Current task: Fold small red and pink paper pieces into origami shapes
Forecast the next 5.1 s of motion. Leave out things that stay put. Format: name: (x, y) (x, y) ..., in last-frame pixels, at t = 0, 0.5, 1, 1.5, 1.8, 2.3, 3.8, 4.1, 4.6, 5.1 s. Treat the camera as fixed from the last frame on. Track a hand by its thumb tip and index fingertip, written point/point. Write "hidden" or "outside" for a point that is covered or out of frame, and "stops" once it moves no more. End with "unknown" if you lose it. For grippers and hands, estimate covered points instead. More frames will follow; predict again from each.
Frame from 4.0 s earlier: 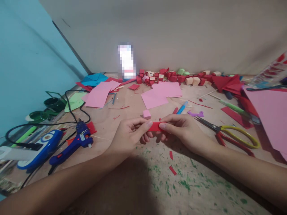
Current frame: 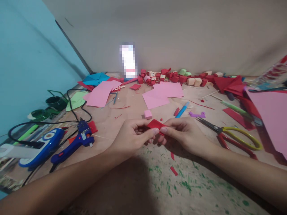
left hand: (160, 131)/(160, 133) (161, 132)/(159, 136) (160, 127)/(155, 133) (161, 130)/(155, 131) (159, 130)/(154, 128) (157, 125)/(156, 123) (152, 131)/(156, 128) (151, 122)/(154, 123) (154, 124)/(155, 128) (152, 118)/(150, 125)
right hand: (158, 129)/(159, 138) (159, 128)/(158, 124) (160, 132)/(153, 117) (159, 128)/(151, 117) (160, 125)/(154, 121) (159, 125)/(155, 123) (160, 128)/(155, 124) (161, 126)/(158, 121) (159, 127)/(157, 129) (162, 125)/(158, 123)

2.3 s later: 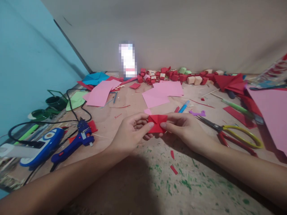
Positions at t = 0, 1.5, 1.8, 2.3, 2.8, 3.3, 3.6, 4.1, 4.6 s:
left hand: (157, 124)/(155, 122) (152, 130)/(155, 127) (150, 121)/(154, 122) (154, 123)/(155, 127) (151, 117)/(150, 124) (155, 119)/(153, 124) (155, 119)/(152, 123) (159, 125)/(156, 124) (158, 126)/(158, 129)
right hand: (159, 124)/(155, 122) (159, 127)/(154, 123) (161, 125)/(157, 120) (158, 126)/(156, 128) (162, 124)/(158, 122) (159, 123)/(155, 124) (161, 122)/(158, 123) (160, 122)/(159, 126) (159, 125)/(158, 131)

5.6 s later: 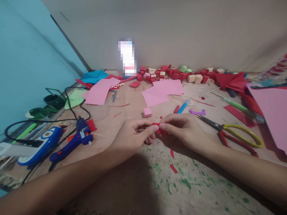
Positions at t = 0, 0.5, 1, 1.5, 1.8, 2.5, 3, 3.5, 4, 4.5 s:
small folded red paper: (157, 127) (159, 131) (158, 133) (158, 132) (159, 134) (157, 130) (157, 128) (155, 127) (159, 123) (160, 125)
left hand: (158, 127)/(160, 132) (157, 129)/(160, 133) (156, 128)/(159, 133) (154, 125)/(156, 131) (156, 128)/(159, 133) (154, 125)/(155, 132) (159, 132)/(159, 121) (156, 132)/(159, 121) (159, 128)/(160, 118) (157, 125)/(158, 123)
right hand: (158, 125)/(158, 130) (158, 127)/(158, 131) (157, 127)/(158, 132) (158, 125)/(158, 134) (157, 126)/(157, 135) (158, 126)/(157, 134) (160, 123)/(160, 132) (159, 121)/(160, 130) (160, 126)/(153, 119) (161, 119)/(159, 122)

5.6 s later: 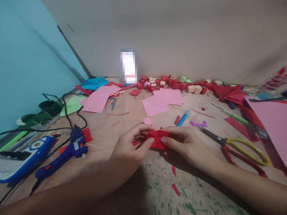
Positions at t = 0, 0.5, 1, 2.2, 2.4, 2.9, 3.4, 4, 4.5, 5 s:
small folded red paper: (157, 139) (158, 142) (162, 134) (160, 132) (157, 130) (153, 124) (155, 127) (156, 129) (157, 132) (159, 137)
left hand: (154, 138)/(154, 130) (154, 140)/(155, 132) (161, 149)/(164, 142) (154, 134)/(156, 136) (151, 130)/(151, 131) (149, 126)/(147, 126) (152, 131)/(151, 132) (152, 133)/(151, 134) (157, 137)/(156, 132) (157, 138)/(158, 133)
right hand: (158, 138)/(153, 138) (156, 138)/(157, 138) (163, 132)/(167, 130) (161, 136)/(160, 130) (164, 129)/(167, 127) (161, 137)/(163, 129) (161, 133)/(165, 133) (160, 136)/(160, 119) (159, 134)/(156, 136) (155, 141)/(153, 143)

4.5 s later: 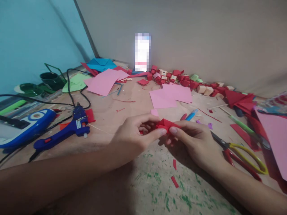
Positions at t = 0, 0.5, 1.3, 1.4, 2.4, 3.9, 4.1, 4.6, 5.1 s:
small folded red paper: (167, 125) (168, 131) (169, 128) (169, 129) (168, 130) (169, 135) (169, 135) (165, 142) (171, 141)
left hand: (167, 130)/(165, 125) (166, 131)/(167, 127) (165, 129)/(165, 127) (165, 129)/(165, 128) (164, 131)/(166, 130) (166, 134)/(168, 134) (165, 133)/(166, 137) (165, 137)/(166, 141) (169, 142)/(164, 150)
right hand: (169, 127)/(165, 129) (165, 133)/(161, 135) (165, 134)/(162, 135) (165, 135)/(162, 135) (164, 135)/(161, 137) (161, 137)/(159, 144) (162, 136)/(160, 143) (166, 135)/(165, 139) (171, 133)/(169, 138)

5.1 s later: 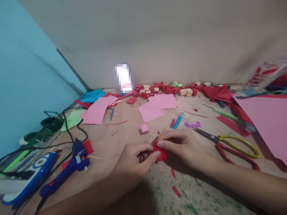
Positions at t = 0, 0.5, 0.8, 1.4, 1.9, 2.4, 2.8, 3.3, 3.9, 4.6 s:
small folded red paper: (160, 150) (164, 149) (163, 145) (161, 153) (157, 141) (158, 143) (157, 143) (156, 138) (155, 139) (156, 142)
left hand: (159, 152)/(158, 160) (162, 154)/(155, 167) (161, 152)/(156, 167) (157, 148)/(156, 159) (154, 139)/(149, 142) (155, 142)/(152, 143) (154, 141)/(151, 141) (153, 141)/(152, 149) (153, 140)/(151, 150) (156, 144)/(153, 154)
right hand: (156, 143)/(156, 148) (161, 140)/(163, 144) (162, 140)/(162, 143) (159, 150)/(158, 154) (157, 146)/(158, 147) (158, 142)/(158, 145) (159, 138)/(157, 144) (158, 141)/(161, 149) (157, 144)/(160, 150) (155, 146)/(157, 155)

